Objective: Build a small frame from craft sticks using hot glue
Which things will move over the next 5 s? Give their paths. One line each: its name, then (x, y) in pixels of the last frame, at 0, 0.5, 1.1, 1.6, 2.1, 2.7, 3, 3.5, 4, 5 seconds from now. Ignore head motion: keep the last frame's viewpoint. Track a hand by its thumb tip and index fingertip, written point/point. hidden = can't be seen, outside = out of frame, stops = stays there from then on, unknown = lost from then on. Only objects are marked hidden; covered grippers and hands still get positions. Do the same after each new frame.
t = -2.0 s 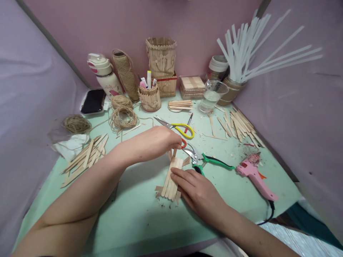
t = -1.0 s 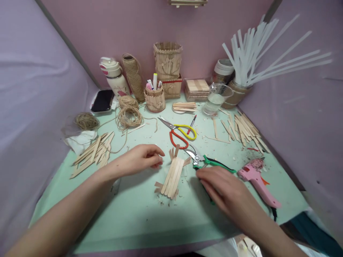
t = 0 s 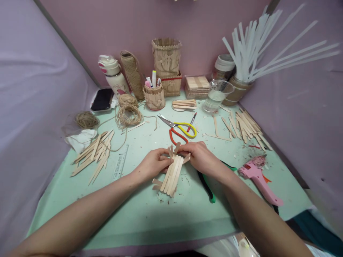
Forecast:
right hand: (182, 152)/(174, 156) (180, 152)/(171, 156) (181, 153)/(173, 156) (176, 150)/(170, 150) (179, 148)/(178, 153) (179, 147)/(185, 153) (178, 148)/(184, 154) (178, 150)/(181, 155) (177, 152)/(178, 157) (179, 156)/(172, 157)

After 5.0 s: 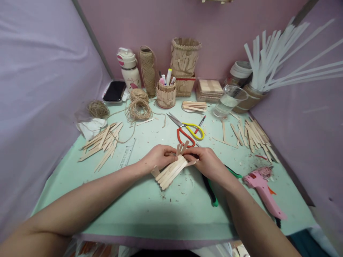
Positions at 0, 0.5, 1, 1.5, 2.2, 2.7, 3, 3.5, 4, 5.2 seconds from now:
right hand: (186, 156)/(178, 155) (189, 158)/(176, 154) (188, 155)/(179, 152) (186, 145)/(183, 146) (186, 143)/(183, 149) (188, 142)/(184, 150) (187, 143)/(184, 150) (187, 143)/(184, 150) (188, 141)/(184, 147) (190, 155)/(180, 157)

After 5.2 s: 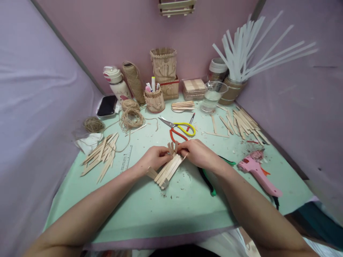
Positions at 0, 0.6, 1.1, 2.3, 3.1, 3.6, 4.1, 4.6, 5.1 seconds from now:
left hand: (173, 158)/(175, 159) (174, 157)/(175, 159) (174, 157)/(175, 159) (172, 156)/(172, 153) (163, 161)/(166, 152) (154, 158)/(155, 159) (156, 146)/(155, 150) (158, 148)/(158, 151) (156, 145)/(157, 149)
right hand: (183, 152)/(175, 155) (182, 152)/(174, 156) (183, 153)/(175, 157) (183, 145)/(177, 147) (183, 147)/(178, 148) (183, 142)/(182, 143) (233, 144)/(230, 144) (212, 128)/(215, 125) (220, 130)/(220, 127)

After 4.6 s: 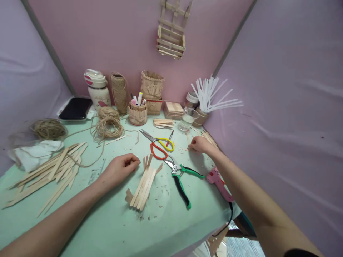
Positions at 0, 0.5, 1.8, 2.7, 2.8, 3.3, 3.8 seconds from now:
narrow wooden craft stick: (189, 141) (191, 142) (158, 157) stops
left hand: (140, 162)/(139, 166) (138, 160)/(137, 163) (161, 151)/(162, 156) (162, 151)/(163, 157) (162, 151)/(162, 157) (162, 151)/(162, 157) (163, 151)/(165, 156)
right hand: (188, 146)/(190, 143) (194, 148)/(194, 145) (166, 164)/(163, 163) (173, 178)/(170, 175) (176, 178)/(172, 175) (209, 184)/(209, 183) (215, 183)/(223, 180)

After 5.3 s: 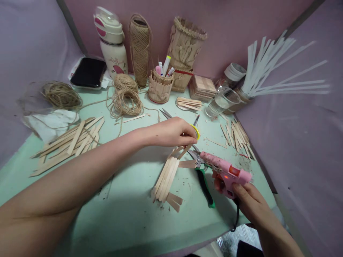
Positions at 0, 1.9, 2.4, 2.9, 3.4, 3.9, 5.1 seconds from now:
pink hot glue gun: (227, 173) hidden (214, 174) (211, 173) (209, 174) (209, 175) (209, 177)

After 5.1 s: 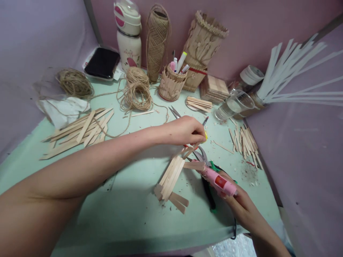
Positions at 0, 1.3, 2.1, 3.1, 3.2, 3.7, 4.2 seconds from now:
pink hot glue gun: (218, 181) (252, 194) stops
left hand: (203, 139)/(202, 145) (203, 146)/(204, 151) (207, 151)/(195, 156) (194, 164)/(203, 156) (196, 164)/(202, 157) (200, 165)/(202, 162) (195, 147)/(194, 145)
right hand: (219, 189)/(214, 191) (246, 194)/(259, 185) (202, 159)/(198, 156) (195, 159)/(189, 159) (195, 160)/(190, 161) (195, 160)/(190, 161) (200, 155)/(194, 153)

